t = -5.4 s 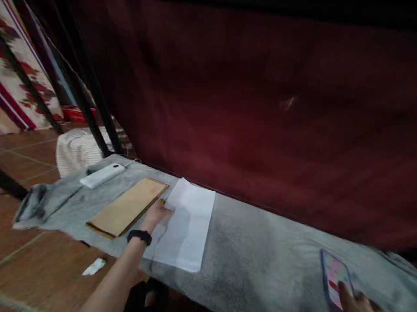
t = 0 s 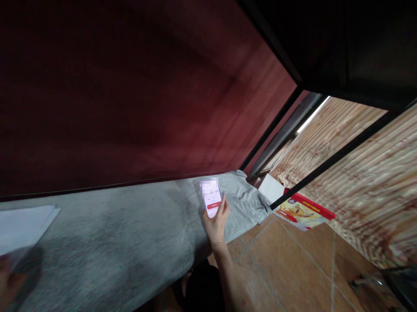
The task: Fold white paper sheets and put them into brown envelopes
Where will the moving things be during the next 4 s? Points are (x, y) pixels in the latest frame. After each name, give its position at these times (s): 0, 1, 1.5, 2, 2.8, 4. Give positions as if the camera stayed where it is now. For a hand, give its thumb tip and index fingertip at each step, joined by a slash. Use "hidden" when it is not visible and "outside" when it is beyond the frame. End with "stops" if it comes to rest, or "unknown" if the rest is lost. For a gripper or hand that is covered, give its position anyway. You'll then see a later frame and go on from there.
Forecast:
smartphone in lavender case: (211, 197) (211, 198) (212, 203) (215, 209) stops
right hand: (208, 210)/(224, 197) (209, 211)/(223, 196) (211, 213)/(224, 199) (190, 212)/(195, 198) (114, 259)/(94, 257) (103, 256)/(104, 245)

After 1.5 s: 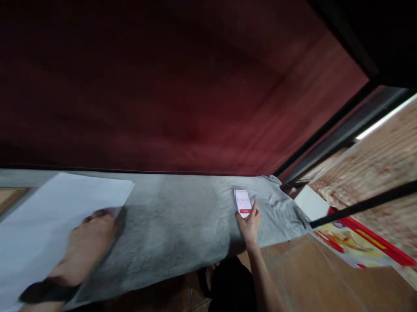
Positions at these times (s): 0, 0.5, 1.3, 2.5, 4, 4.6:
stack of white paper sheets: (52, 230) (33, 239) (55, 241) (46, 239) stops
single white paper sheet: hidden hidden hidden hidden (183, 193) (173, 224)
left hand: (111, 221)/(112, 229) (102, 223)/(109, 226) (83, 219)/(47, 210) unknown
right hand: (241, 212)/(255, 202) (222, 206)/(227, 194) (164, 229)/(152, 222) (158, 224)/(158, 216) (211, 196)/(209, 192) (203, 232)/(190, 222)

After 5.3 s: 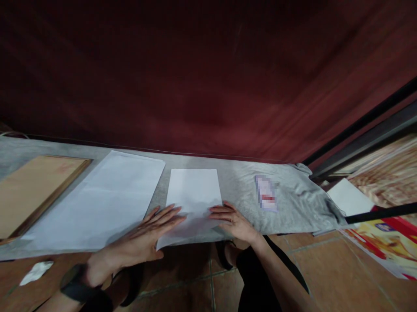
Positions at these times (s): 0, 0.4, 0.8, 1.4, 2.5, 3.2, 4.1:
stack of white paper sheets: (104, 198) (104, 198) (104, 198) (104, 198) (104, 198) (104, 198) (116, 200)
single white paper sheet: (193, 203) (194, 194) (193, 191) (192, 186) (194, 186) (192, 184) (193, 188)
left hand: (161, 247)/(183, 221) (171, 213)/(174, 216) (173, 201)/(172, 207) (172, 189)/(170, 193) (172, 185)/(168, 186) (191, 186)/(188, 176) (127, 170)/(110, 159)
right hand: (217, 227)/(207, 220) (218, 208)/(214, 211) (218, 194)/(218, 198) (215, 185)/(217, 187) (191, 190)/(194, 178) (195, 186)/(196, 177) (192, 189)/(193, 179)

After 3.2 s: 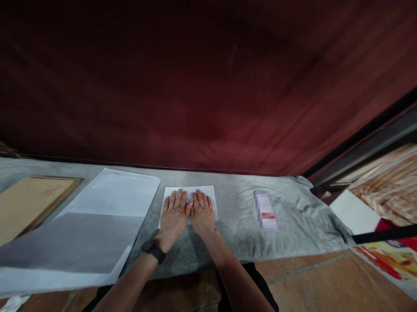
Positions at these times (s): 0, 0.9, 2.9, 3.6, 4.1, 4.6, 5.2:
stack of white paper sheets: (91, 224) (105, 224) (102, 225) stops
stack of brown envelopes: (27, 206) (27, 206) outside (51, 216) stops
left hand: (188, 205)/(185, 193) (120, 190)/(104, 179) outside (188, 216)/(188, 200) (185, 218)/(178, 203) (188, 209)/(192, 196) (184, 207)/(179, 193)
right hand: (192, 205)/(193, 195) (189, 208)/(190, 197) (128, 254)/(125, 238) (193, 217)/(193, 204) (211, 211)/(212, 199) (192, 208)/(194, 197) (208, 202)/(213, 191)

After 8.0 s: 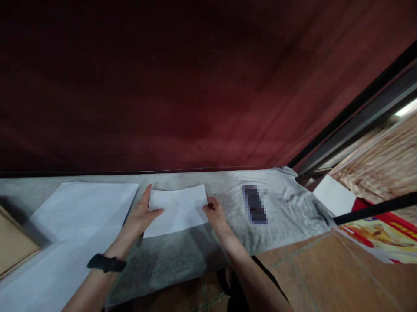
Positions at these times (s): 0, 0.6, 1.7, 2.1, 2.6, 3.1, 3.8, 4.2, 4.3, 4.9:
left hand: (162, 207)/(152, 186) (182, 209)/(182, 196) (179, 216)/(169, 200) (182, 219)/(184, 202) (180, 217)/(179, 202) (182, 216)/(183, 202) (183, 220)/(187, 205) stops
right hand: (205, 206)/(204, 199) (182, 212)/(181, 197) (200, 205)/(206, 192) (181, 213)/(183, 197) (186, 213)/(189, 198) (194, 207)/(198, 194) (189, 214)/(189, 201) (190, 214)/(192, 200) (190, 213)/(192, 200) (199, 207)/(201, 194)

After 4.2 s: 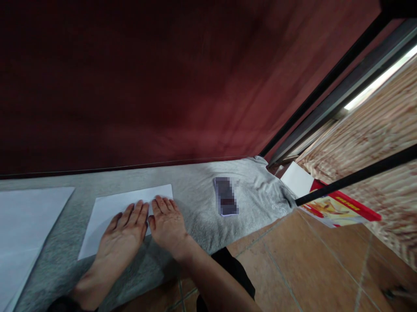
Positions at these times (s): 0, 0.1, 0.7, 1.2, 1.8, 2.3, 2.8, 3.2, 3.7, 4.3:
single white paper sheet: (129, 218) (130, 217) (130, 217) (136, 213) (132, 215) (139, 214) (135, 215) (137, 215) (137, 215) (110, 198)
left hand: (141, 224)/(147, 206) (140, 225)/(147, 207) (141, 225)/(146, 206) (141, 229)/(155, 211) (139, 224)/(143, 205) (119, 223)/(111, 207) (132, 225)/(132, 206) (117, 231)/(111, 213) (127, 230)/(118, 212) (95, 209)/(108, 196)
right hand: (149, 217)/(153, 201) (149, 217)/(153, 201) (161, 208)/(164, 193) (165, 209)/(161, 197) (145, 214)/(142, 204) (161, 209)/(166, 193) (142, 224)/(142, 206) (163, 214)/(164, 198) (168, 204)/(167, 201) (165, 198)/(163, 194)

